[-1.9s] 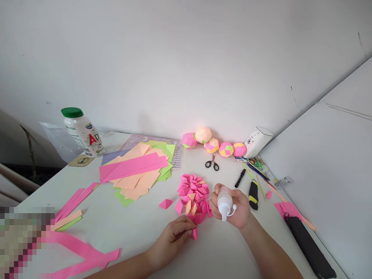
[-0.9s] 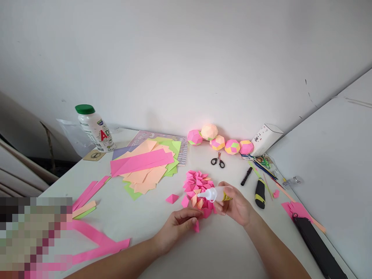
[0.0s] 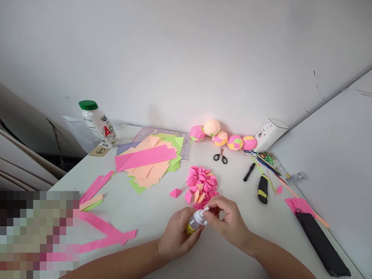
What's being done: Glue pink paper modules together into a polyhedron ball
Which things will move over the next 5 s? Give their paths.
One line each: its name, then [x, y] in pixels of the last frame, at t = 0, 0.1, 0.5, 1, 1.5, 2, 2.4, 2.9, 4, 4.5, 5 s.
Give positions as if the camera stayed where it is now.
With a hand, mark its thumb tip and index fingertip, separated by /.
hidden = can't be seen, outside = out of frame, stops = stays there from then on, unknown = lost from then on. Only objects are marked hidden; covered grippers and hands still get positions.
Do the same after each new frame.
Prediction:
left hand: [200, 227]/[201, 220] [199, 225]/[201, 217] [197, 223]/[199, 214] [197, 223]/[200, 214] [197, 222]/[200, 213] [196, 221]/[199, 212] [196, 221]/[199, 212] [197, 221]/[200, 211] stops
right hand: [205, 213]/[205, 213] [205, 212]/[205, 212] [207, 209]/[205, 214] [207, 209]/[206, 215] [208, 209]/[206, 216] [209, 209]/[207, 216] [210, 209]/[207, 214] [207, 208]/[206, 214] [210, 208]/[205, 212] stops

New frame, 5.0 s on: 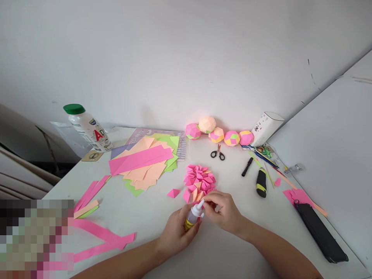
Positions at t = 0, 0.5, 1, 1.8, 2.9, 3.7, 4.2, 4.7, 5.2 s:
left hand: [199, 221]/[201, 211] [198, 222]/[200, 215] [198, 224]/[200, 217] [198, 224]/[199, 219] [199, 223]/[199, 219] [199, 223]/[199, 220] stops
right hand: [207, 204]/[206, 212] [208, 204]/[209, 213] [206, 202]/[207, 211] [209, 202]/[207, 212] [207, 203]/[205, 214] [209, 204]/[212, 216] [210, 203]/[210, 214] [206, 206]/[203, 212] [207, 206]/[206, 210]

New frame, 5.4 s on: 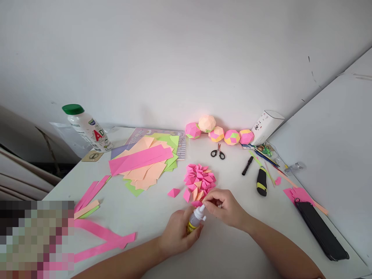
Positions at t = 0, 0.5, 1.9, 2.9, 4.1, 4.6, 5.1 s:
small clear glue bottle with yellow label: [195, 219] [195, 218] [194, 219] [193, 213] stops
left hand: [199, 224]/[198, 223] [200, 226]/[197, 225] [199, 225]/[199, 222] [197, 217]/[195, 217] stops
right hand: [207, 205]/[204, 210] [207, 204]/[203, 210] [205, 206]/[205, 214] [211, 202]/[208, 208] [213, 198]/[207, 205] [213, 198]/[209, 202] [213, 198]/[209, 202]

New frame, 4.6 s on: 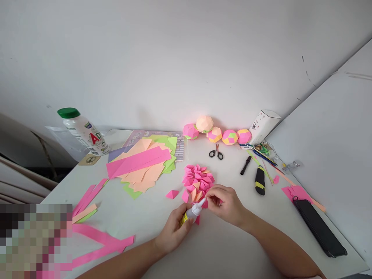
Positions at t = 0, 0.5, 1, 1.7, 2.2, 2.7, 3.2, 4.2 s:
right hand: [211, 198]/[207, 203] [211, 198]/[207, 202] [200, 204]/[205, 206] [207, 203]/[208, 209] [210, 203]/[212, 210] [208, 199]/[207, 199] [210, 198]/[205, 204] [207, 200]/[203, 203]

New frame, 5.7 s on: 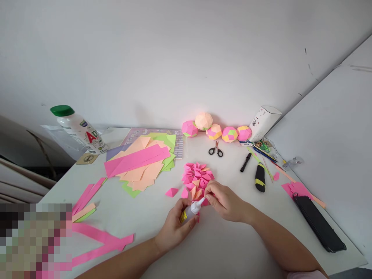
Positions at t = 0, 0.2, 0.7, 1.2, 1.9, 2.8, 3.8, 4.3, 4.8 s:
left hand: [197, 214]/[194, 210] [197, 214]/[191, 209] [196, 220]/[198, 208] [197, 219]/[200, 207] [196, 217]/[200, 206] [197, 217]/[201, 207] [196, 216]/[202, 204] [196, 216]/[202, 202] [195, 219]/[200, 207]
right hand: [209, 195]/[210, 201] [207, 199]/[206, 200] [205, 205]/[201, 209] [205, 208]/[205, 209] [208, 203]/[205, 208] [206, 204]/[205, 208] [208, 203]/[202, 208] [208, 203]/[199, 205] [207, 204]/[201, 209]

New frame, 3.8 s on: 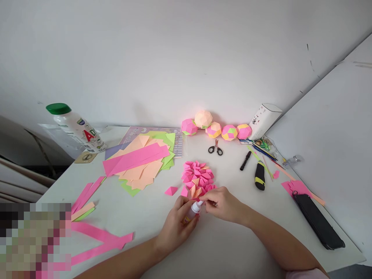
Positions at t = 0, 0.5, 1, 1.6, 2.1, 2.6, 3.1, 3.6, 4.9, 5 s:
small clear glue bottle with yellow label: [192, 212] [192, 211] [192, 213] [193, 215] [192, 217] [191, 216] [191, 218] [192, 219] [191, 216] [191, 216]
left hand: [196, 214]/[202, 203] [195, 214]/[201, 200] [195, 218]/[200, 205] [197, 220]/[202, 219] [196, 222]/[201, 218] [196, 220]/[198, 213] [196, 222]/[199, 219] [196, 225]/[202, 214] [194, 218]/[198, 210] [194, 219]/[199, 212]
right hand: [207, 202]/[201, 207] [207, 202]/[199, 204] [206, 202]/[200, 207] [208, 205]/[198, 209] [209, 207]/[199, 211] [207, 205]/[199, 208] [205, 208]/[201, 213] [207, 209]/[207, 215] [209, 204]/[210, 208] [208, 205]/[210, 209]

